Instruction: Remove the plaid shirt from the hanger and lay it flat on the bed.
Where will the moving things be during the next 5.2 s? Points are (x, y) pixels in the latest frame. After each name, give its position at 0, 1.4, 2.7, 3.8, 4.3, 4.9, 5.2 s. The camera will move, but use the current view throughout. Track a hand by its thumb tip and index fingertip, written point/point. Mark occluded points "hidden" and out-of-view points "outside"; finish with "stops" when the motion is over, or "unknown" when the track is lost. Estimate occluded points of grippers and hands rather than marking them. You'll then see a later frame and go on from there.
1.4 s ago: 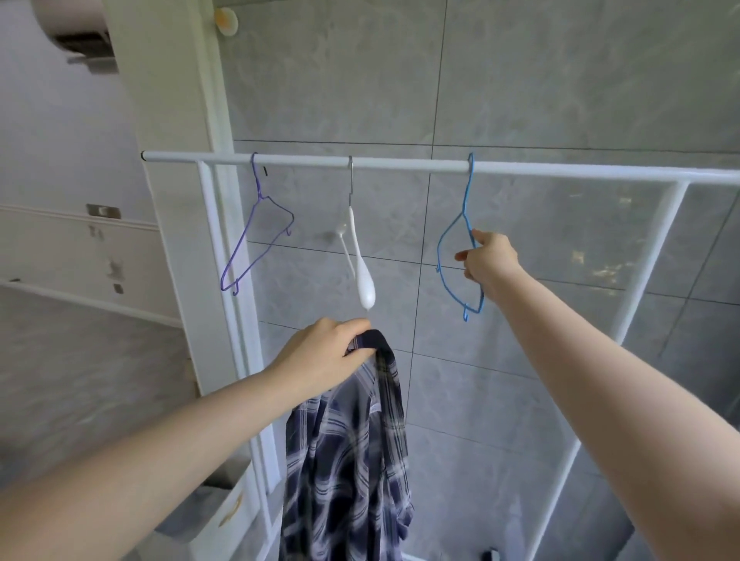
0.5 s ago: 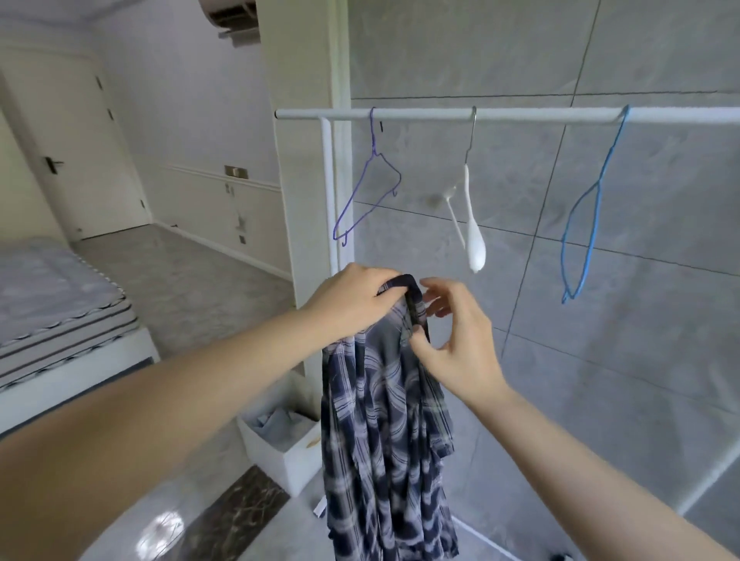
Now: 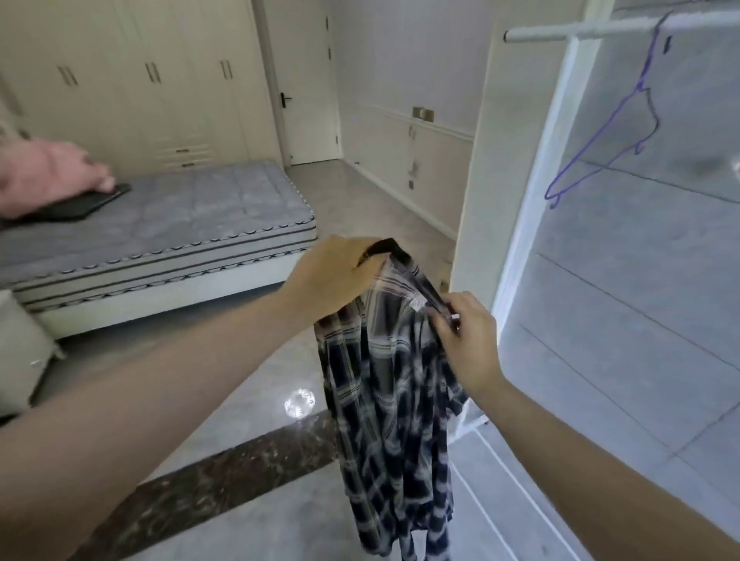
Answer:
black and white plaid shirt: (391, 399) (190, 247) (162, 208) (147, 173) (144, 161) (163, 168) (171, 181)
left hand: (383, 247)/(394, 253) (139, 202)/(151, 206) (119, 171)/(126, 169) (113, 163)/(123, 154) (120, 141)/(123, 138) (141, 148)/(144, 145) (149, 166)/(153, 164)
right hand: (434, 311)/(433, 304) (212, 170)/(217, 180) (196, 164)/(194, 168) (169, 151)/(167, 146) (169, 139)/(167, 140) (184, 148)/(186, 150) (192, 163)/(192, 164)

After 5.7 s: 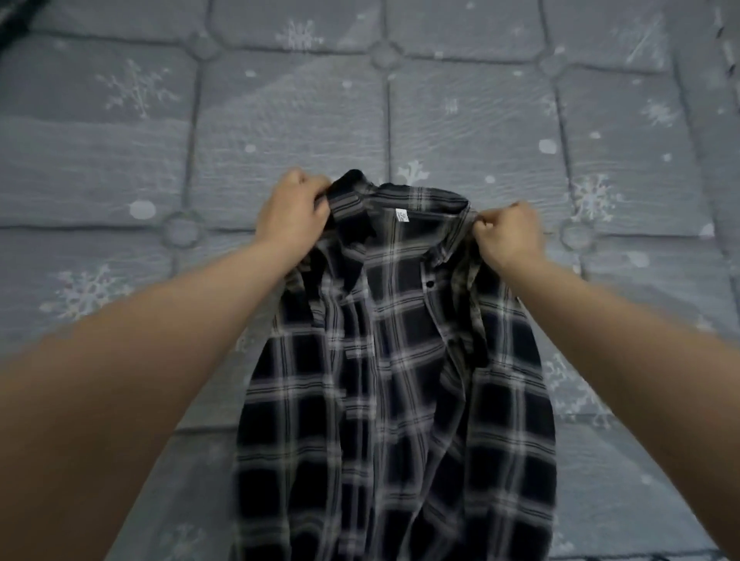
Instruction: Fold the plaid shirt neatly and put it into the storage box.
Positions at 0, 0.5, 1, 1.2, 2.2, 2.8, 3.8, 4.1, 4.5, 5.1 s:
black and white plaid shirt: (395, 382) (392, 319) (393, 318) (391, 320) (387, 341) (373, 349) (383, 366) (378, 376) (375, 383) (373, 375)
left hand: (323, 197)/(329, 190) (336, 159)/(344, 172) (370, 218)/(361, 197) (370, 201)/(357, 190) (318, 386)/(321, 352) (281, 399)/(265, 371) (317, 450)/(306, 464) (306, 445)/(307, 456) (249, 430)/(252, 434) (246, 449)/(219, 448)
right hand: (480, 222)/(475, 230) (468, 174)/(455, 193) (438, 195)/(434, 190) (425, 165)/(427, 179) (366, 339)/(381, 335) (374, 391)/(377, 392) (357, 476)/(353, 473) (359, 454)/(332, 475) (335, 495)/(353, 486) outside/(393, 542)

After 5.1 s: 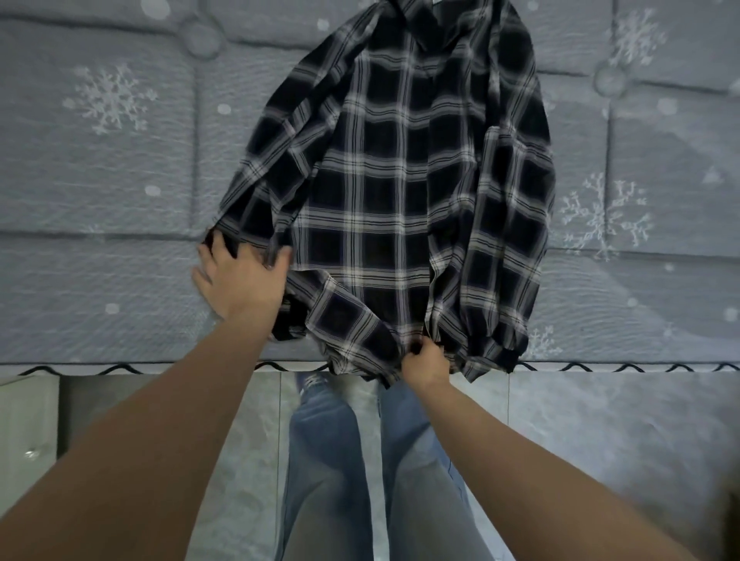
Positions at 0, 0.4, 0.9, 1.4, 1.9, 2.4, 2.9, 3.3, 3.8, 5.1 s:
black and white plaid shirt: (405, 191) (404, 194) (400, 198) (349, 198) (341, 184) (354, 156) (284, 103) (254, 83) (205, 84) (251, 85)
left hand: (285, 248)/(256, 256) (257, 287)/(243, 266) (234, 294)/(224, 281) (206, 289)/(185, 260) (160, 185)/(223, 221) (59, 34)/(136, 45) outside outside outside outside
right hand: (415, 355)/(412, 345) (423, 376)/(420, 374) (320, 340)/(299, 296) (180, 244)/(198, 249) (180, 212)/(172, 224) (139, 124)/(157, 123) (46, 24)/outside (82, 26)/(70, 18) (126, 6)/outside (96, 6)/outside

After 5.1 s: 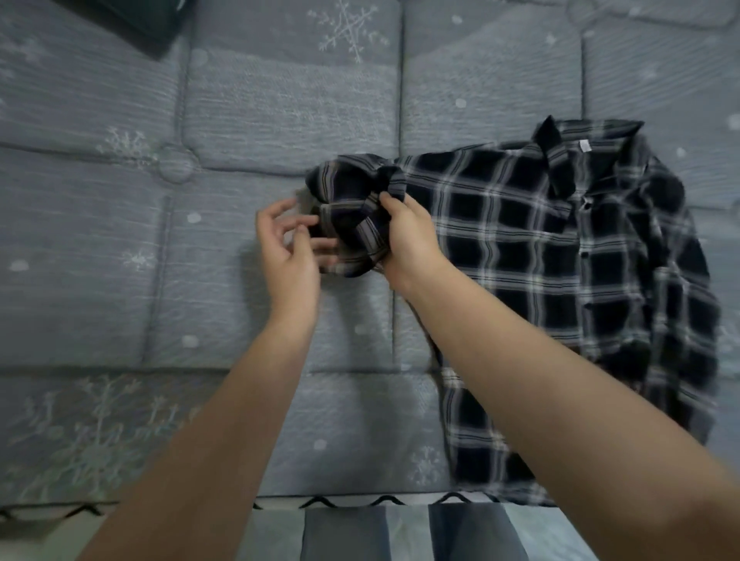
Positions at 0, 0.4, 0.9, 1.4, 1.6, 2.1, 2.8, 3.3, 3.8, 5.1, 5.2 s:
black and white plaid shirt: (555, 295) (579, 324) (577, 311) (590, 320) (591, 312) (623, 322) (604, 312) (622, 323) (604, 320) (616, 326) (601, 322)
left hand: (301, 227)/(295, 201) (461, 279)/(454, 237) (531, 359)/(548, 319) (619, 387)/(645, 350) (642, 379)/(657, 346) (714, 347)/(704, 333) (620, 357)/(638, 346) (632, 392)/(638, 390) (627, 397)/(633, 392) (663, 373)/(639, 365) (652, 383)/(640, 368)
right hand: (379, 201)/(365, 192) (582, 243)/(558, 238) (646, 341)/(654, 332) (634, 386)/(661, 386) (670, 397)/(674, 402) (698, 389)/(687, 406) (637, 424)/(639, 427) (726, 455)/(726, 459) (645, 436)/(640, 435) (680, 453)/(652, 451) (631, 468)/(611, 472)

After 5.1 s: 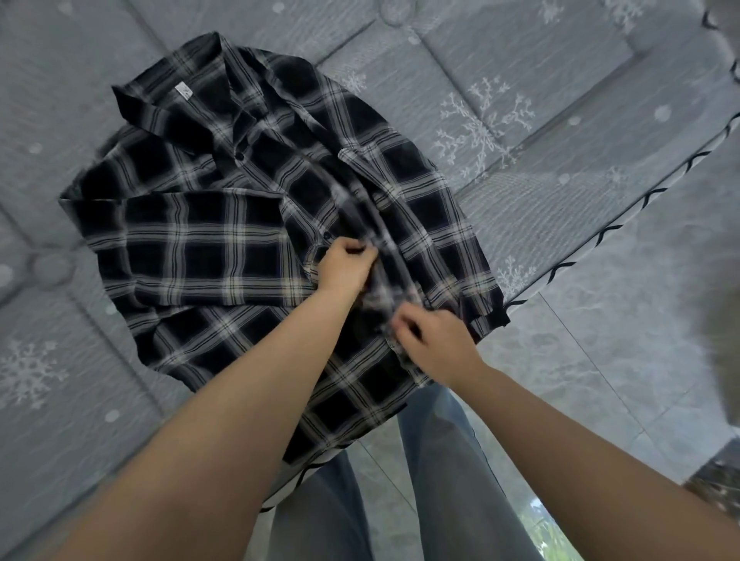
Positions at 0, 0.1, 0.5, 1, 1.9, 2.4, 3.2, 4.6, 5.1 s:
black and white plaid shirt: (283, 249) (284, 249) (288, 249) (290, 231) (349, 196) (354, 193) (361, 177) (274, 272) (279, 260)
left hand: (376, 244)/(365, 248) (380, 258)/(366, 251) (381, 254)/(379, 240) (367, 146)/(370, 127) (421, 10)/(416, 7) (442, 11)/(435, 2) (475, 17)/(480, 18) (279, 323)/(273, 295) (241, 219)/(243, 218)
right hand: (397, 319)/(393, 327) (396, 350)/(396, 360) (453, 271)/(476, 244) (531, 167)/(531, 170) (561, 66)/(560, 64) (611, 41)/(609, 62) (567, 63)/(569, 48) (298, 308)/(284, 304) (283, 158)/(258, 126)

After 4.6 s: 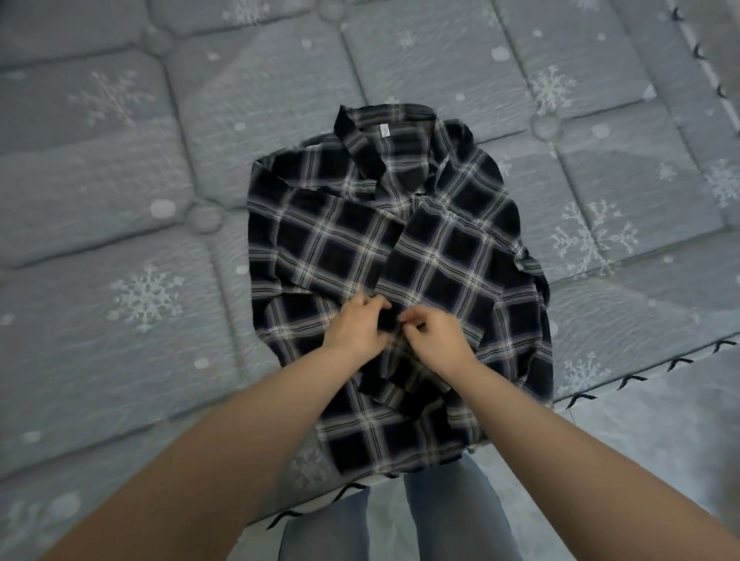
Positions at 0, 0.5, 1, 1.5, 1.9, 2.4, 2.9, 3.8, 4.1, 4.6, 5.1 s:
black and white plaid shirt: (399, 289) (404, 281) (402, 273) (402, 256) (397, 260) (391, 241) (390, 237) (423, 311) (429, 325) (432, 348) (421, 338)
left hand: (386, 334)/(386, 308) (388, 237)/(388, 237) (364, 177)/(378, 145) (359, 131)/(352, 119) (345, 125)/(328, 107) (323, 88)/(316, 83) (325, 99)/(313, 87) (413, 398)/(416, 387) (433, 440)/(435, 428) (442, 495)/(439, 470) (368, 313)/(349, 280)
right hand: (412, 327)/(397, 320) (439, 204)/(427, 173) (447, 151)/(419, 139) (407, 106)/(405, 106) (412, 118)/(422, 100) (413, 73)/(409, 76) (422, 95)/(423, 95) (505, 353)/(497, 340) (525, 393)/(515, 378) (543, 425)/(518, 407) (434, 288)/(432, 245)

